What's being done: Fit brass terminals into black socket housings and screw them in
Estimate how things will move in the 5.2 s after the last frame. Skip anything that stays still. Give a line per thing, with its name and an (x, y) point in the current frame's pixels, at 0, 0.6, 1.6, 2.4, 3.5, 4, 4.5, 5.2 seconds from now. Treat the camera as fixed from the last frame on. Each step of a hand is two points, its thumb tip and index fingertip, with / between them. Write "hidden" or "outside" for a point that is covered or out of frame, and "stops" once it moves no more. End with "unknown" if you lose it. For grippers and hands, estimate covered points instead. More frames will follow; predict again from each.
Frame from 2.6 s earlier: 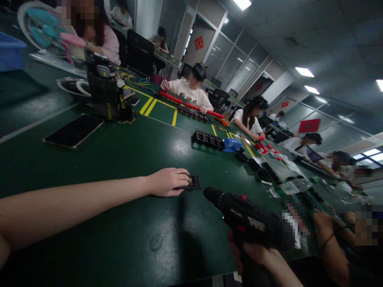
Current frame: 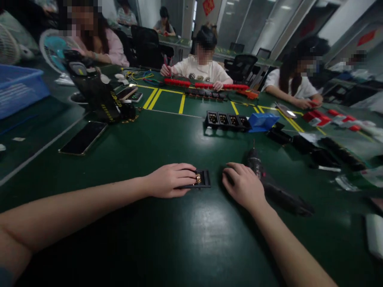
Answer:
black socket housing with brass terminals: (199, 179) (203, 179) (193, 171) (184, 147) (199, 117) stops
left hand: (188, 191)/(198, 186) (185, 184)/(199, 183) (185, 178)/(191, 160) (181, 157)/(177, 141) (198, 125)/(193, 120) (200, 126)/(197, 125) (203, 130)/(195, 121) (194, 136)/(188, 125)
right hand: (224, 176)/(222, 173) (218, 189)/(214, 173) (217, 187)/(212, 174) (219, 188)/(214, 175) (221, 188)/(216, 175) (222, 192)/(215, 176) stops

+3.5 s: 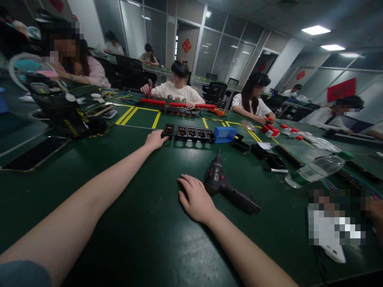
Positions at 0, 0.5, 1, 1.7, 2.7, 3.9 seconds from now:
left hand: (168, 136)/(165, 133) (170, 137)/(168, 137) (173, 141)/(166, 133) (163, 146)/(159, 137) (115, 140)/(101, 135) (141, 160)/(144, 153)
right hand: (181, 192)/(178, 180) (182, 197)/(177, 182) (183, 198)/(177, 182) (182, 198)/(176, 183) (186, 188)/(184, 176) (194, 178)/(202, 162)

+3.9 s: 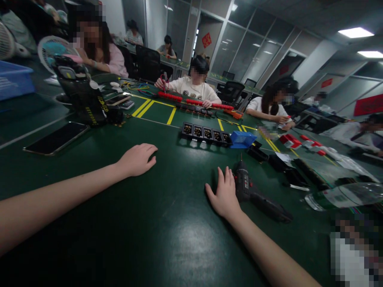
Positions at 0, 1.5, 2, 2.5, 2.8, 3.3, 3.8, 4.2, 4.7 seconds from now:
left hand: (156, 158)/(159, 150) (132, 134)/(127, 127) (133, 133)/(127, 126) (137, 139)/(137, 131) (152, 156)/(165, 151) (136, 138)/(137, 130) (130, 133)/(123, 125) (130, 132)/(123, 125) (134, 135)/(130, 129)
right hand: (208, 184)/(218, 168) (206, 187)/(206, 174) (207, 187)/(206, 174) (207, 186)/(207, 174) (206, 189)/(208, 170) (205, 192)/(196, 180) (205, 192)/(197, 180) unknown

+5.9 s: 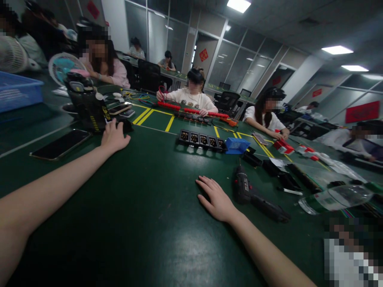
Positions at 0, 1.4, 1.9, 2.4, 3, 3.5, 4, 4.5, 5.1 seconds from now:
empty black socket housing: (124, 125) (140, 138) (161, 135) stops
flat brass terminal plate: hidden hidden hidden (136, 143) (136, 143) (136, 143) (157, 159) (185, 181) hidden
left hand: (130, 135)/(124, 123) (141, 141)/(137, 132) (161, 135)/(160, 129) (142, 126)/(139, 121) (135, 135)/(129, 128) (131, 136)/(123, 130) (137, 148)/(138, 142) (161, 180)/(169, 164) (143, 151)/(135, 142)
right hand: (200, 196)/(196, 181) (200, 195)/(196, 181) (201, 195)/(196, 181) (200, 195)/(196, 181) (200, 195)/(196, 181) (200, 195)/(196, 181) (200, 195)/(197, 181) (201, 192)/(204, 173) (201, 194)/(196, 185)

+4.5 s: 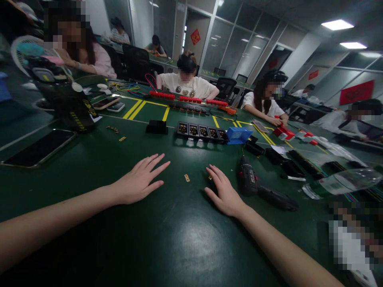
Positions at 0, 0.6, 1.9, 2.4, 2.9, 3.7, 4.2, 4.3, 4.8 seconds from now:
flat brass terminal plate: (187, 178) hidden (211, 178) stops
flat brass terminal plate: (122, 139) (124, 138) (206, 180) stops
left hand: (161, 179)/(168, 161) (138, 149)/(127, 139) (146, 160)/(152, 156) (126, 141)/(121, 129) (128, 143)/(124, 130) (128, 143)/(125, 133) (144, 160)/(151, 142) (144, 157)/(149, 141) (120, 139)/(114, 130)
right hand: (205, 188)/(206, 168) (205, 191)/(200, 182) (209, 181)/(218, 168) (208, 184)/(210, 171) (207, 185)/(209, 171) (207, 184)/(209, 170) (207, 184)/(210, 170) stops

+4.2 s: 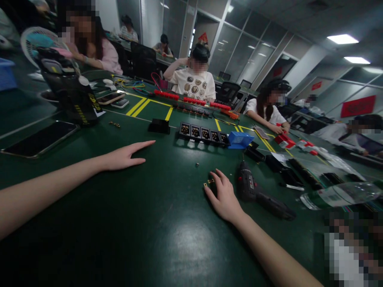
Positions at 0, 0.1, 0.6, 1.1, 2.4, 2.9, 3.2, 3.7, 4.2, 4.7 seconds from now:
small brass terminal: hidden hidden hidden hidden hidden hidden hidden hidden (175, 161) (188, 169)
left hand: (145, 159)/(154, 141) (146, 156)/(152, 140) (123, 135)/(117, 126) (126, 135)/(121, 125) (145, 158)/(152, 147) (120, 133)/(117, 123) (122, 132)/(121, 124) (129, 140)/(129, 132) (137, 145)/(142, 135) (120, 133)/(118, 123)

